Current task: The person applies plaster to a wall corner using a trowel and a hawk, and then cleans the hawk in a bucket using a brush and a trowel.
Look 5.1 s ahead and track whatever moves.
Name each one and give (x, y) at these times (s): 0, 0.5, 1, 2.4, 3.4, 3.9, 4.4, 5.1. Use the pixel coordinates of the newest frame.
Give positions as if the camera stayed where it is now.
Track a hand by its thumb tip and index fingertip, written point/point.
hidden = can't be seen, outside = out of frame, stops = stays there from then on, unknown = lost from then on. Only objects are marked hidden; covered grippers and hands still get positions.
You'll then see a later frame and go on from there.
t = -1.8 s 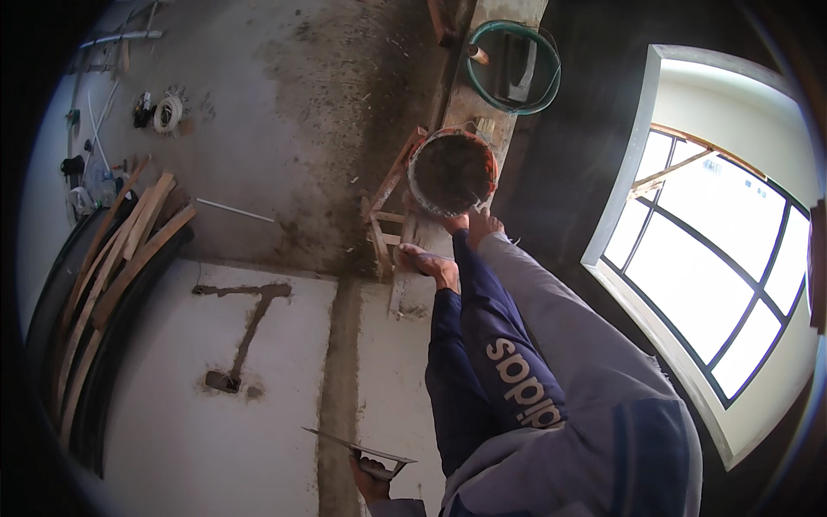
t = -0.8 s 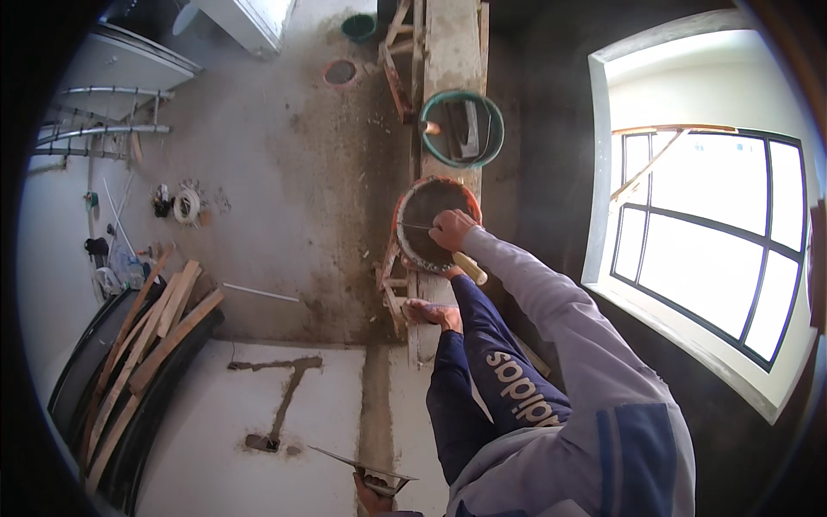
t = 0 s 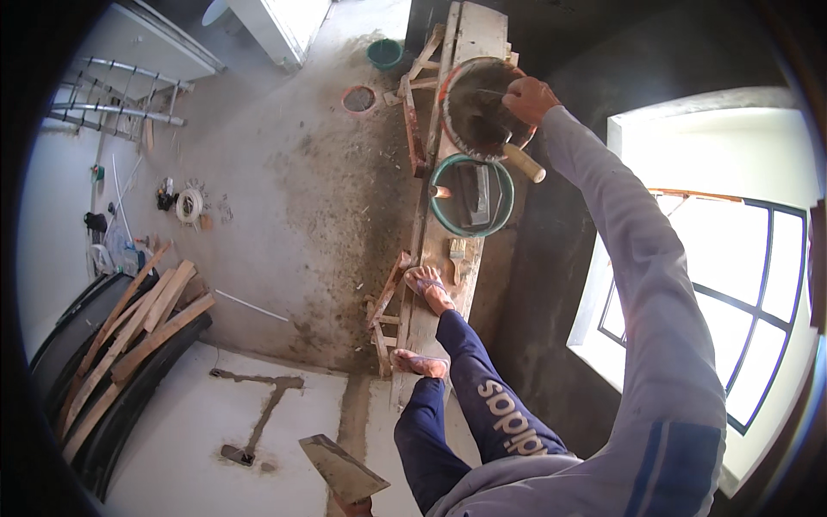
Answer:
flat rectangular plastering hawk: (344, 468) (343, 432) (351, 394) (352, 341) (321, 359) (310, 391) (303, 335) (327, 321)
pointed trowel with wooden handle: (510, 151) (494, 146) (489, 140) stops
wooden-handled paintbrush: (457, 256) (457, 256) (457, 256) (458, 210) (320, 250) (314, 213) (456, 212) (352, 256)
left hand: (359, 483)/(339, 477) (366, 441)/(361, 436) (355, 423)/(355, 417) (346, 373)/(353, 365) (311, 387)/(320, 377) (304, 422)/(311, 411) (331, 348)/(317, 330) (336, 336)/(326, 322)
right hand: (508, 98)/(508, 97) (493, 100)/(498, 101) (465, 272)/(470, 271) (463, 222)/(466, 218) (357, 269)/(347, 260) (349, 251)/(339, 232) (472, 225)/(467, 216) (387, 279)/(373, 266)

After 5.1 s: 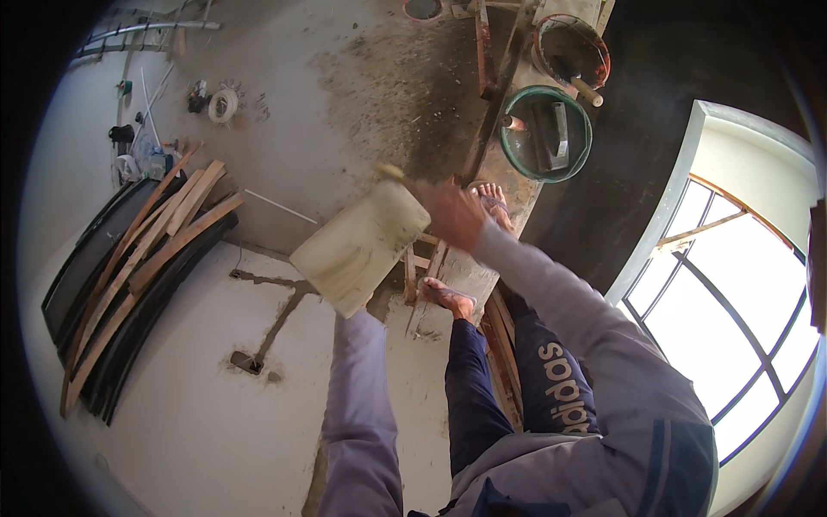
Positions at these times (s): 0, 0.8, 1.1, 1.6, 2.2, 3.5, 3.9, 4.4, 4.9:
flat rectangular plastering hawk: (360, 246) (313, 245) (291, 255) (328, 325) (399, 329) (393, 270) (390, 256) (370, 277) (367, 273)
pointed trowel with wooden handle: (576, 81) (576, 81) (576, 81) (576, 81) (576, 81) (576, 81) (575, 70) (620, 62) (595, 69)
wooden-handled paintbrush: (401, 178) (321, 224) (425, 185) (494, 79) (541, 142) (549, 93) (572, 80) stops
left hand: (368, 263)/(359, 246) (340, 250)/(340, 246) (300, 269)/(309, 258) (357, 320)/(365, 310) (407, 331)/(425, 325) (400, 278)/(408, 268) (397, 279)/(404, 273) (381, 300)/(381, 288) (366, 289)/(366, 282)
right hand: (439, 212)/(424, 194) (374, 225)/(366, 217) (432, 192)/(429, 188) (505, 118)/(505, 109) (546, 179)/(547, 170) (584, 109)/(586, 108) (567, 96)/(574, 89) (636, 103)/(636, 96) (588, 98)/(593, 101)

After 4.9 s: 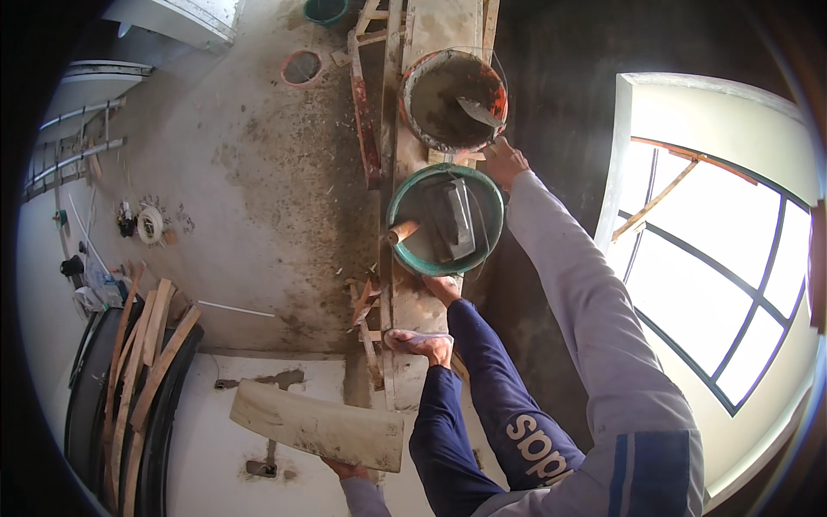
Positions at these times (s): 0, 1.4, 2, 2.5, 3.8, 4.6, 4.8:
flat rectangular plastering hawk: (318, 427) (315, 418) (287, 504) outside hidden hidden hidden
pointed trowel with wooden handle: (485, 118) (492, 115) (583, 248) hidden outside outside outside
left hand: (321, 446)/(321, 430) (318, 438)/(314, 423) outside/(288, 491) outside unknown
right hand: (487, 150)/(495, 146) (492, 163)/(504, 150) (572, 287)/(588, 259) unknown

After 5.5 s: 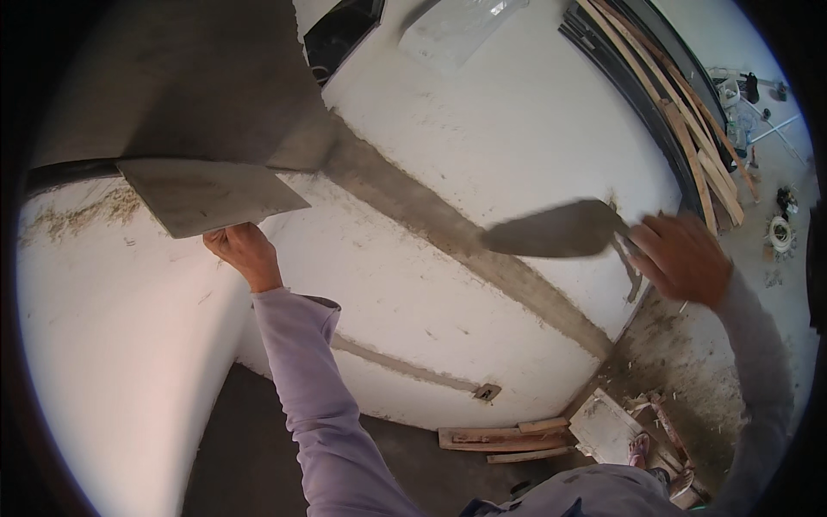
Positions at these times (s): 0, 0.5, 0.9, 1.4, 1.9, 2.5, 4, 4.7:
flat rectangular plastering hawk: (211, 194) (203, 205) (211, 199) (228, 202) (235, 203) (241, 192) (235, 214) (213, 231)
pointed trowel with wooden handle: (562, 230) (319, 79) (268, 101) (330, 79) (288, 95) (240, 78) (257, 123) (281, 141)
left hand: (226, 201)/(242, 209) (235, 206)/(230, 202) (230, 205)/(238, 215) (236, 210)/(237, 207) (246, 211)/(238, 208) (236, 193)/(247, 198) (257, 213)/(229, 201) (240, 226)/(235, 210)
right hand: (640, 260)/(637, 233) (430, 60)/(434, 53) (377, 32)/(391, 28) (462, 71)/(451, 50) (379, 77)/(388, 66) (388, 6)/outside (336, 137)/(358, 123) (358, 147)/(375, 141)

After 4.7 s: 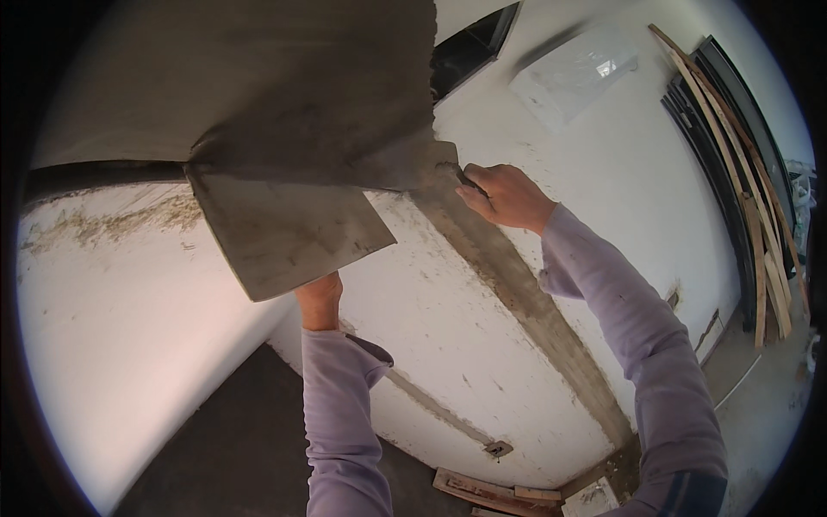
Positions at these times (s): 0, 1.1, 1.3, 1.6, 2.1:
flat rectangular plastering hawk: (287, 233) (300, 221) (304, 210) stops
pointed trowel with wooden handle: (381, 162) (408, 161) (377, 149) (408, 127) (408, 150)
left hand: (317, 237)/(315, 219) (321, 230)/(317, 213) (324, 218)/(311, 199) (320, 224)/(308, 206) (326, 222)/(314, 205)
right hand: (460, 194)/(478, 190) (488, 165)/(492, 168) (469, 163)/(482, 180) (562, 173)/(571, 152) (481, 167)/(480, 132)

